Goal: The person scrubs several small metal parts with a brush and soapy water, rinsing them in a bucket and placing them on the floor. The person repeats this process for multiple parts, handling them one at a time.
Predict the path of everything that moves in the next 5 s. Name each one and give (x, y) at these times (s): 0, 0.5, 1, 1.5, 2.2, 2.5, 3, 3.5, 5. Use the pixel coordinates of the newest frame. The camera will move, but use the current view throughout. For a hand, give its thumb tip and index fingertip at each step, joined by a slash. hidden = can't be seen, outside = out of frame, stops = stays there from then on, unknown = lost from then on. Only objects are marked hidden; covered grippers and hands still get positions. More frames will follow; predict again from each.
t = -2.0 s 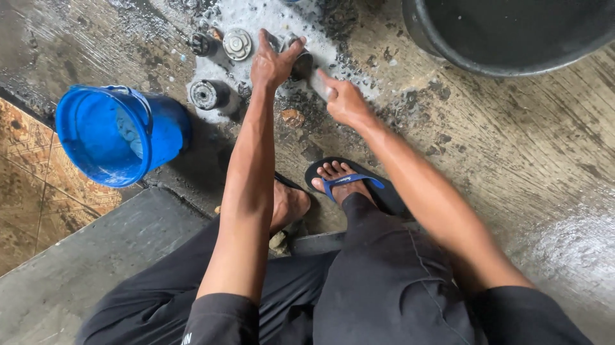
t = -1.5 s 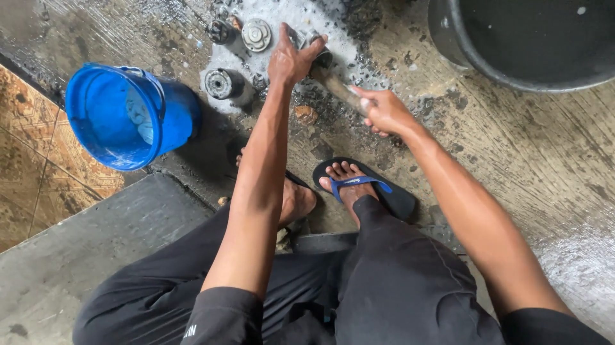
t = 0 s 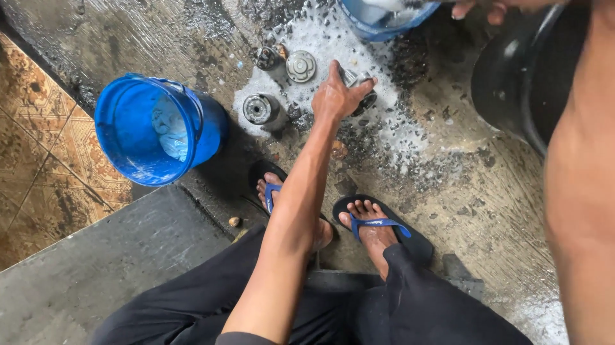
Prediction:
wooden-handled scrub brush: hidden (392, 123) (379, 119) (373, 127) (366, 129) (379, 122) (367, 130) (370, 134) (372, 139)
left hand: (373, 83)/(341, 70) (374, 80)/(327, 59) (375, 80)/(328, 60) (376, 83)/(340, 77) (377, 83)/(339, 76) (377, 84)/(340, 77) (371, 85)/(332, 75) (371, 85)/(336, 79) (367, 85)/(334, 80)

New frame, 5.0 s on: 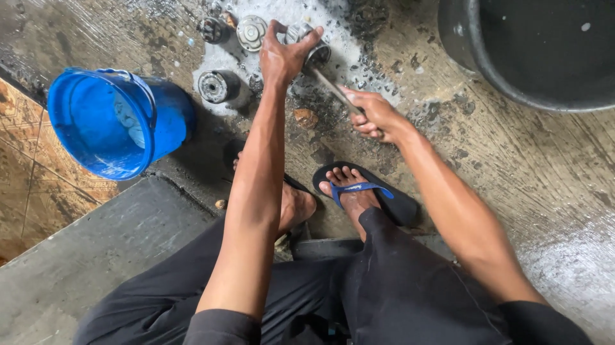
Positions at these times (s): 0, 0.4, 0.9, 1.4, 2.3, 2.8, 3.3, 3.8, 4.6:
wooden-handled scrub brush: (335, 91) (337, 86) (340, 70) (332, 81) (343, 61) (352, 53) (338, 50) (338, 65) (400, 86)
silver cast metal motor housing: (309, 44) (308, 40) (309, 43) (311, 45) (324, 29) (323, 26) (321, 29) (317, 33) (330, 38)
left hand: (318, 29)/(286, 30) (319, 28)/(286, 28) (319, 25)/(286, 29) (322, 21)/(285, 25) (337, 6)/(304, 8) (340, 11)/outside (338, 13)/outside (327, 15)/(294, 7) (304, 39)/(311, 54)
right hand: (348, 94)/(334, 82) (350, 94)/(337, 84) (349, 76)/(338, 51) (335, 80)/(331, 61) (343, 66)/(342, 49) (355, 63)/(350, 46) (337, 62)/(327, 43) (338, 72)/(332, 55) (372, 86)/(378, 33)

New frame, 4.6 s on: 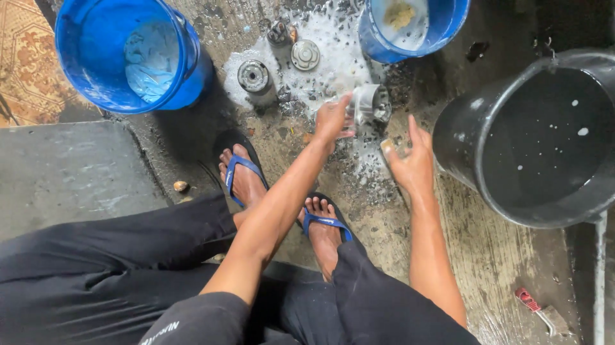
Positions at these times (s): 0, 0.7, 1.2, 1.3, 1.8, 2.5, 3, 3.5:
silver cast metal motor housing: (369, 103) (342, 124) (324, 87) (327, 85) (346, 95) (340, 86) (349, 89) (358, 77)
yellow sponge: (399, 14) (410, 8) outside (382, 38) (374, 79) (372, 94) (396, 98) (368, 102)
left hand: (354, 93)/(345, 106) (338, 107)/(320, 113) (342, 98)/(314, 72) (345, 100)/(317, 65) (365, 113)/(348, 70) (344, 115)/(357, 72) (351, 99)/(350, 73) (357, 67)/(321, 81)
right hand: (389, 154)/(410, 121) (393, 40)/(400, 28) (387, 11)/outside (366, 42)/(373, 17) (361, 90)/(360, 68) (361, 92)/(362, 90) (389, 95)/(394, 99) (360, 112)/(366, 88)

